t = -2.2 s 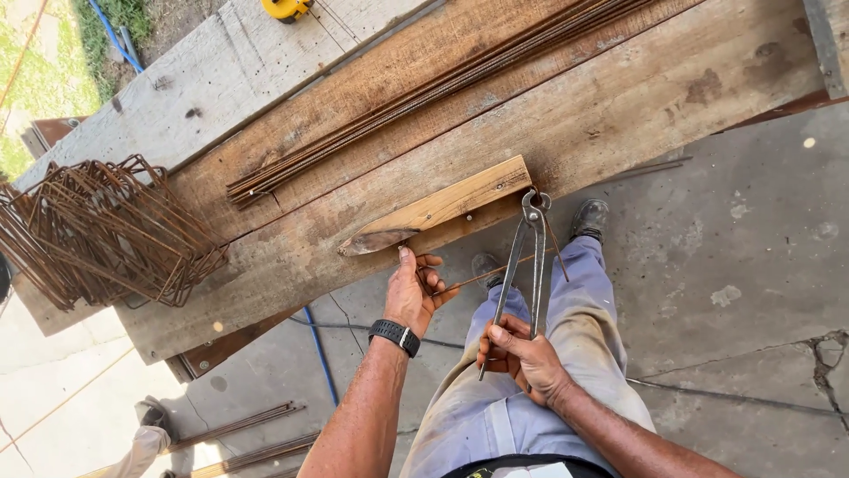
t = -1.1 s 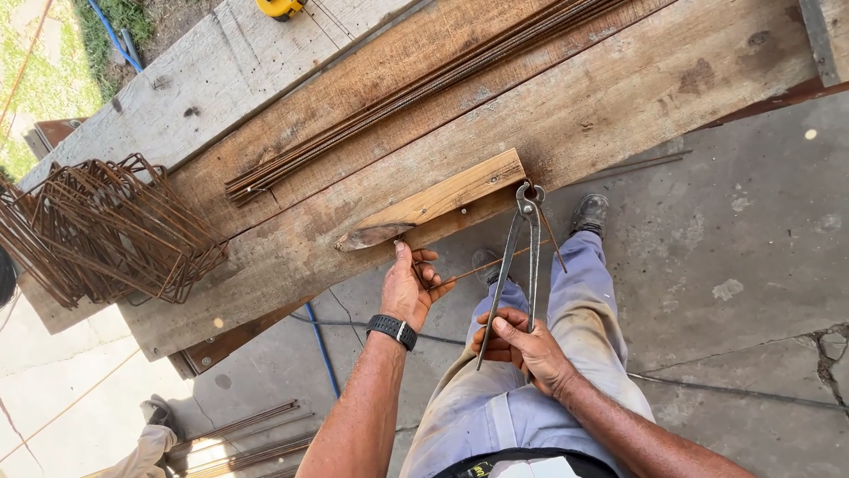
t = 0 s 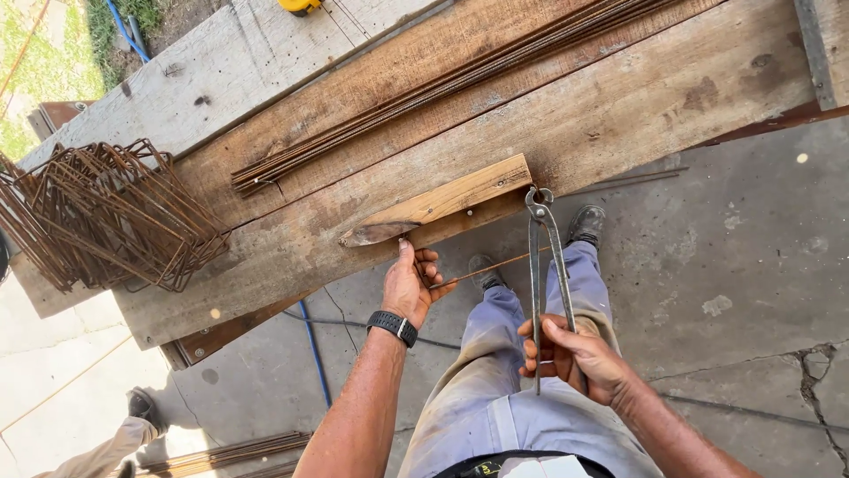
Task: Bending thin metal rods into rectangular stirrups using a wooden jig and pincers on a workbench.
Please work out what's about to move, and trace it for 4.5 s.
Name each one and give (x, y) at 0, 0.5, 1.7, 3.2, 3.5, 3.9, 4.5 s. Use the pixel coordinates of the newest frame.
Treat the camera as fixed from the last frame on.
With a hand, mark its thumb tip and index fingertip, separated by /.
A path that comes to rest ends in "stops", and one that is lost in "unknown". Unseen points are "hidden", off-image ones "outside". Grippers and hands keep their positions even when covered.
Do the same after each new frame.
long steel pincers: (547, 276) (533, 274) (616, 247) (507, 112) (505, 116) (505, 112) (654, 178)
thin rusty metal rod: (494, 266) (489, 268) (496, 269) (552, 259) (547, 255) (556, 252) (554, 248)
left hand: (403, 240)/(434, 256) (404, 241)/(435, 257) (407, 246)/(430, 256) (473, 227)/(490, 241) (467, 226)/(484, 243) (470, 223)/(487, 239) (467, 219)/(486, 229)
right hand: (546, 321)/(523, 334) (513, 316)/(505, 335) (602, 314)/(599, 308) (549, 179)/(551, 164) (545, 181)/(545, 164) (556, 173)/(560, 158) (698, 210)/(689, 225)

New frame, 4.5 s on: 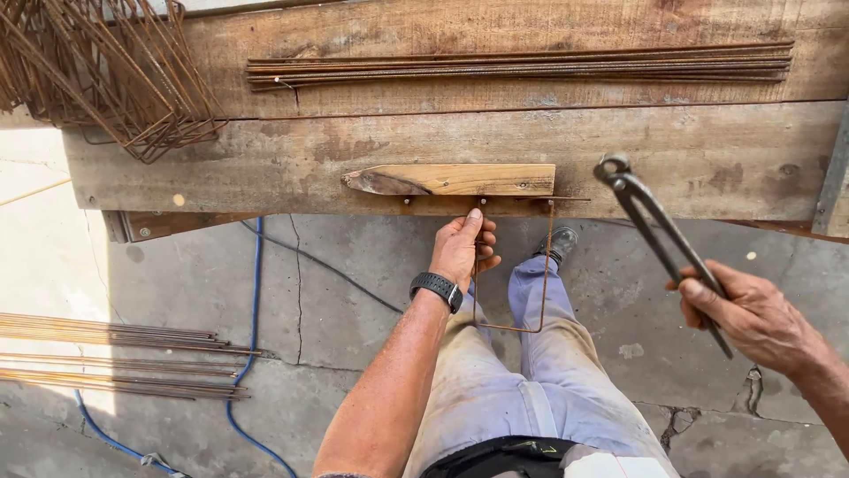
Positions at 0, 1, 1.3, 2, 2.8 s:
long steel pincers: (662, 242) (654, 237) (659, 232) (615, 276) (519, 280)
right hand: (687, 285)/(671, 294) (698, 256)/(671, 260) (692, 248)/(675, 270) (616, 335)/(622, 331) (469, 315)/(475, 320)

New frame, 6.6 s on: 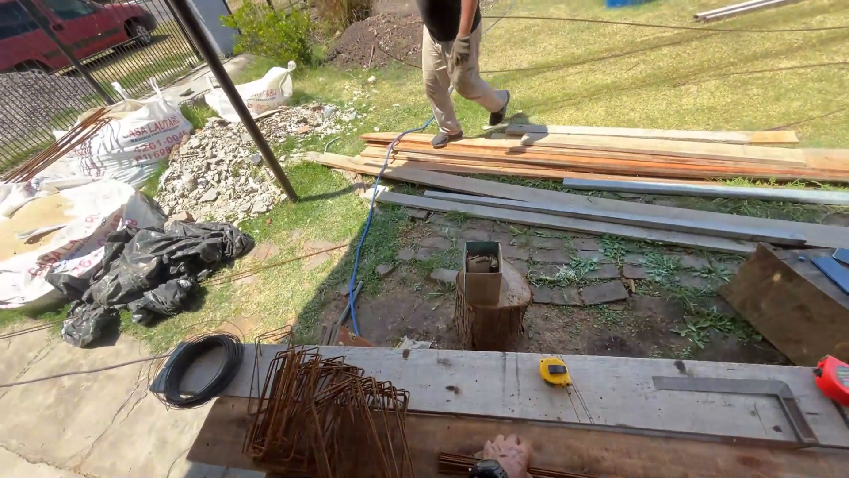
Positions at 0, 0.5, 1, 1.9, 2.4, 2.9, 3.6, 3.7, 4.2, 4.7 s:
thin rusty metal rod: hidden hidden (629, 474) outside outside outside outside outside outside outside

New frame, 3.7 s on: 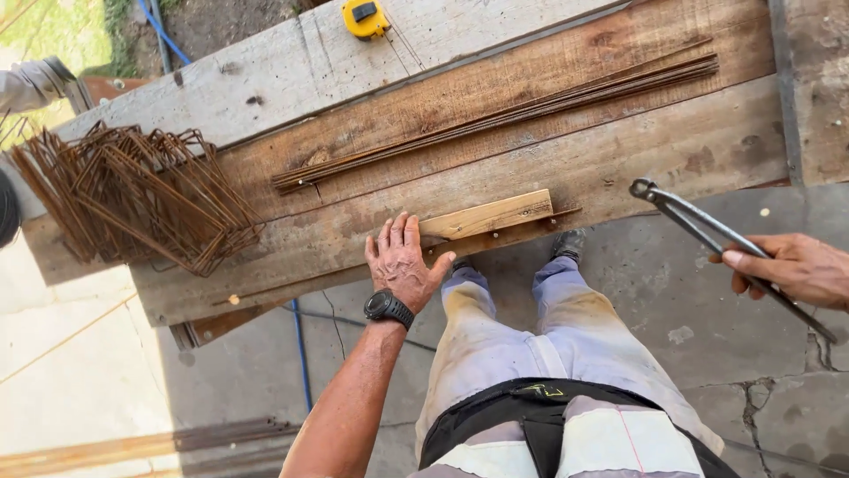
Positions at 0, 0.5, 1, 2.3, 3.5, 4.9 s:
long steel pincers: (719, 244) (692, 243) (662, 230) (578, 291) (533, 288) (590, 233)
thin rusty metal rod: (395, 259) (419, 251) (410, 250) (409, 257) (406, 260) (490, 228)
left hand: (451, 255)/(416, 219) (465, 239)/(424, 216) (465, 238)/(423, 217) (463, 245)/(425, 217) (462, 246)/(426, 218) (501, 241)/(516, 232)
right hand: (725, 253)/(716, 265) (704, 247)/(684, 252) (678, 229)/(656, 244) (561, 326)/(560, 336) (498, 303)/(492, 315) (589, 271)/(591, 273)

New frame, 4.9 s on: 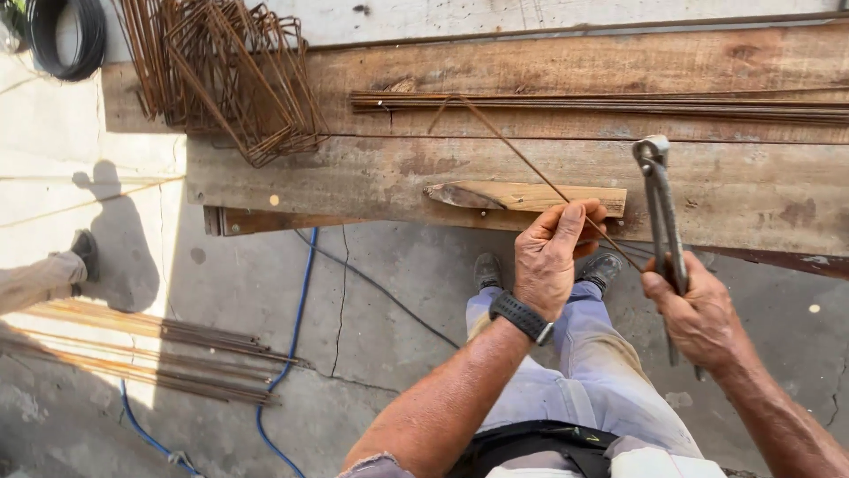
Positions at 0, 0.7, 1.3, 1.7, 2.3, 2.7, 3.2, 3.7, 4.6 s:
long steel pincers: (665, 239) (712, 191) (734, 190) (751, 271) (731, 260) (730, 263) (680, 292) (624, 302) (592, 296)
thin rusty metal rod: (564, 199) (612, 220) (623, 218) (622, 216) (615, 219) (616, 218) (617, 220) stops
left hand: (578, 209)/(595, 207) (476, 221)/(482, 226) (486, 216)/(490, 233) (485, 212)/(495, 232) (485, 212)/(494, 232) (486, 212)/(495, 232) (489, 213)/(497, 234) stops
right hand: (649, 278)/(649, 281) (724, 225)/(728, 228) (738, 230)/(760, 233) (765, 277)/(731, 279) (746, 265)/(722, 285) (735, 274)/(751, 308) (685, 343)/(690, 342) (592, 339)/(593, 339) (547, 315)/(551, 315)

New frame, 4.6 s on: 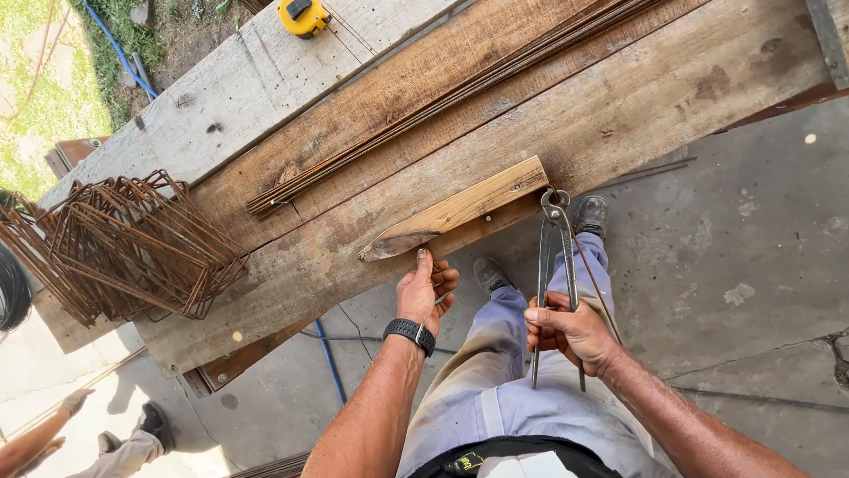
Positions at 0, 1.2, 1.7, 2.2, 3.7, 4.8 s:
long steel pincers: (557, 272) (549, 273) (619, 262) (650, 230) (628, 116) (665, 168)
left hand: (422, 249)/(443, 266) (422, 249)/(441, 265) (419, 252)/(441, 266) (403, 279)/(429, 288) (478, 220)/(508, 235) (477, 215)/(508, 230)
right hand: (526, 314)/(531, 310) (519, 310)/(521, 306) (597, 292)/(599, 284) (627, 279)/(630, 277) (659, 154)/(692, 147) (711, 161)/(740, 198)

